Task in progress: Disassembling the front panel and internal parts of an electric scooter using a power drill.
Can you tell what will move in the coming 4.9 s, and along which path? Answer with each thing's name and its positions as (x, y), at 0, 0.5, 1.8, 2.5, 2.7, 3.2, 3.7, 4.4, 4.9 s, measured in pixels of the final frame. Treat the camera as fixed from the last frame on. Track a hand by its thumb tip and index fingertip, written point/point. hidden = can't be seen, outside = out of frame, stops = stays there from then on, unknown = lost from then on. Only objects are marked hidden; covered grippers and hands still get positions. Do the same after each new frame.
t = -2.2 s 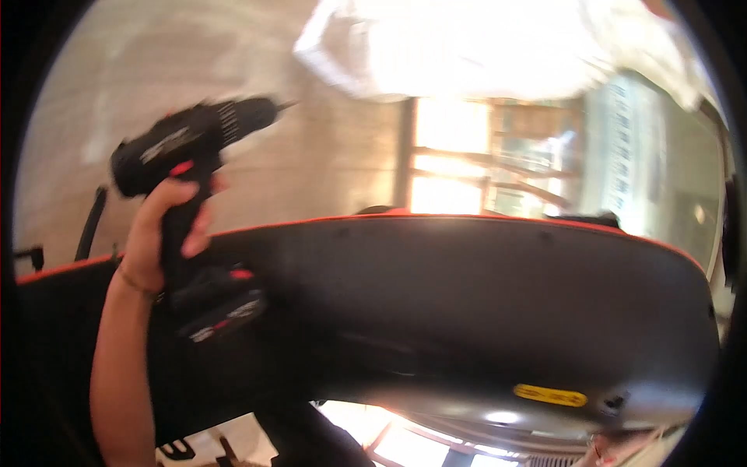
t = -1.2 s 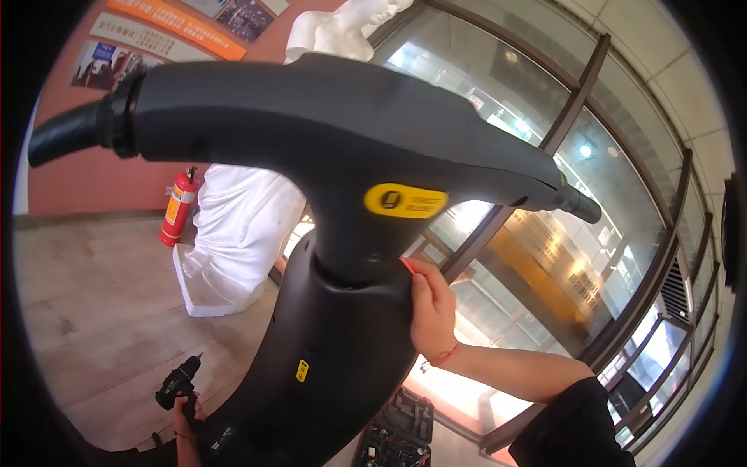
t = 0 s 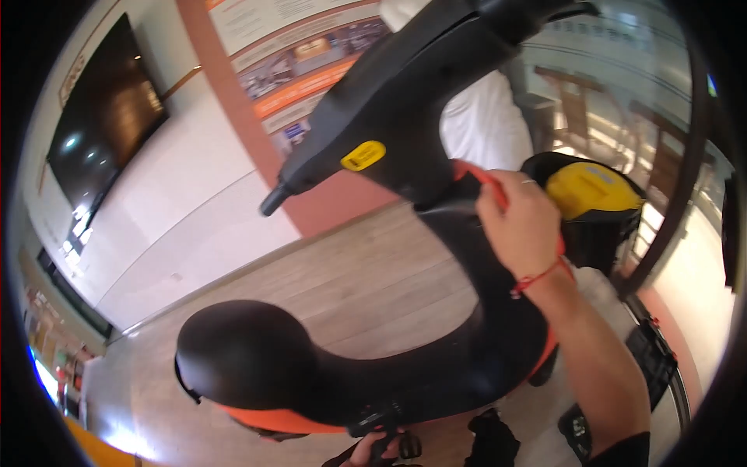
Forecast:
black cordless power drill: (379, 430) (365, 440) outside outside outside outside outside outside outside
black hinged scooter seat with white underside: (245, 353) (245, 353) (245, 353) (245, 353) (245, 353) (245, 353) (243, 351) (236, 354) (255, 315)
left hand: (384, 432)/(400, 430) (372, 453)/(381, 457) outside outside outside outside (210, 375)/(215, 383) (195, 371)/(209, 390) (229, 348)/(208, 327)
right hand: (489, 186)/(494, 180) (463, 195)/(473, 180) outside/(623, 40) (57, 241)/outside outside outside outside outside outside

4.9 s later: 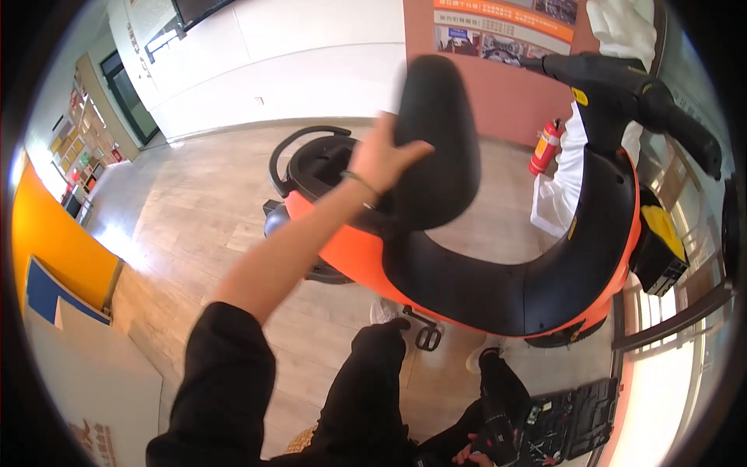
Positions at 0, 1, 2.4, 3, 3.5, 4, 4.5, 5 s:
black cordless power drill: (498, 432) (475, 426) (490, 433) (466, 399) (458, 383) (451, 404) (428, 384) (395, 319)
black hinged scooter seat with white underside: (434, 142) (481, 168) stops
left hand: (427, 149)/(399, 125) (362, 377)/(365, 374) (374, 227)/(363, 202) (373, 234)/(366, 206) (363, 239)/(364, 216) (284, 196)/(289, 186) (277, 151)/(278, 167) (280, 162)/(276, 169)
right hand: (471, 453)/(469, 460) (460, 439)/(459, 450) (481, 443)/(464, 439) (458, 409)/(443, 416) (458, 387)/(439, 400) (442, 406)/(420, 420) (417, 393)/(410, 407) (380, 327)/(374, 334)

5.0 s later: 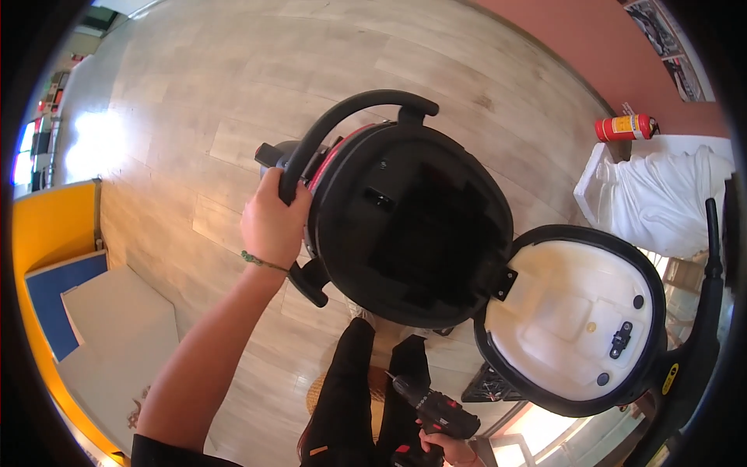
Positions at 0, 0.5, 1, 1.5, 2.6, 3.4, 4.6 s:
black cordless power drill: (438, 419) (438, 412) (471, 341) (469, 243) (432, 251) (396, 333) (385, 405)
left hand: (300, 184)/(292, 187) (309, 193)/(297, 187) (313, 194)/(301, 184) (317, 207)/(302, 193) (314, 213)/(304, 195) (281, 204)/(274, 202) (315, 208)/(305, 205)
right hand: (428, 434)/(420, 426) (420, 432)/(410, 415) (444, 374)/(448, 366) (450, 282)/(454, 273) (430, 289)/(443, 247) (387, 359)/(408, 304) (354, 435)/(381, 401)

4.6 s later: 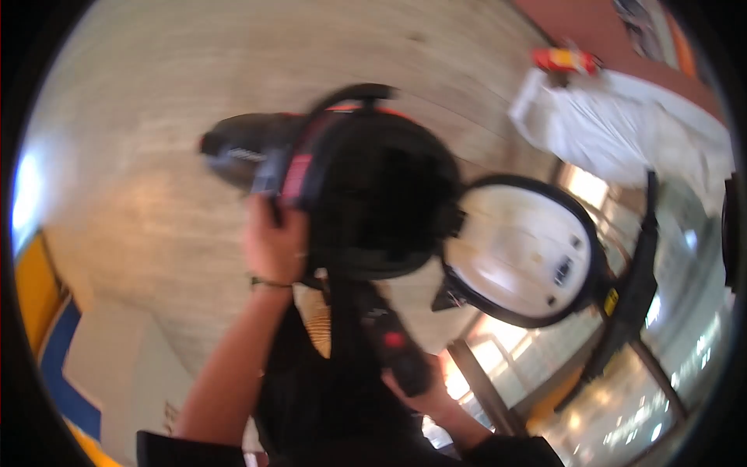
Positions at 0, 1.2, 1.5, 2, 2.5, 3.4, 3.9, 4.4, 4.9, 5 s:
black cordless power drill: (394, 348) (378, 364) (375, 359) (367, 383) (328, 385) (253, 410) (619, 312) (681, 251) (670, 270) (672, 274)
left hand: (286, 206)/(274, 203) (253, 338)/(255, 336) (236, 335)/(238, 333) (151, 306)/(156, 302) (119, 224)/(124, 217) unknown
right hand: (382, 378)/(390, 346) (367, 386)/(370, 380) (364, 380)/(373, 378) (354, 392)/(356, 386) (313, 392)/(314, 388) (240, 394)/(239, 382) (639, 290)/(623, 265) (689, 225)/(680, 225) (682, 254)/(674, 261) (685, 257)/(676, 265)

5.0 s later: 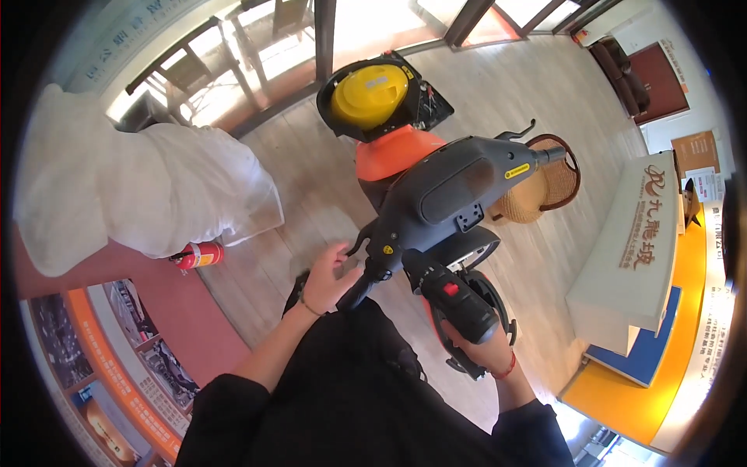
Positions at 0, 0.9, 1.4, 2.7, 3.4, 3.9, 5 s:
black cordless power drill: (455, 304) (430, 308) (426, 310) (408, 307) (403, 309) (399, 313) (397, 316)
left hand: (356, 270)/(345, 247) (382, 271)/(381, 252) (383, 266)/(383, 253) (373, 278)/(387, 255) (375, 272)/(385, 259) (377, 270)/(382, 261) (372, 275)/(378, 262)
right hand: (444, 330)/(450, 317) (409, 333)/(418, 325) (402, 334)/(410, 323) (375, 326)/(386, 314) (373, 328)/(389, 311) (377, 331)/(388, 320) (378, 334)/(390, 323)

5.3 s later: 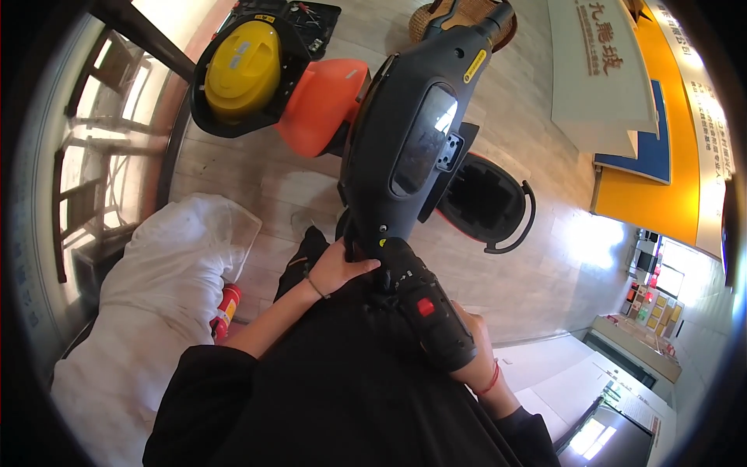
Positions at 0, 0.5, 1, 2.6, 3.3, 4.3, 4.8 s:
black cordless power drill: (430, 309) (432, 313) (442, 310) (543, 153) (552, 120) (547, 80) (547, 87)
left hand: (378, 264)/(372, 240) (360, 246)/(357, 228) (381, 235)/(384, 228) (383, 288)/(388, 282) (377, 279)/(381, 285) stops
right hand: (428, 337)/(431, 312) (429, 337)/(434, 314) (434, 338)/(438, 319) (522, 178)/(516, 160) (538, 143)/(526, 125) (531, 102)/(527, 105) (531, 100)/(527, 108)

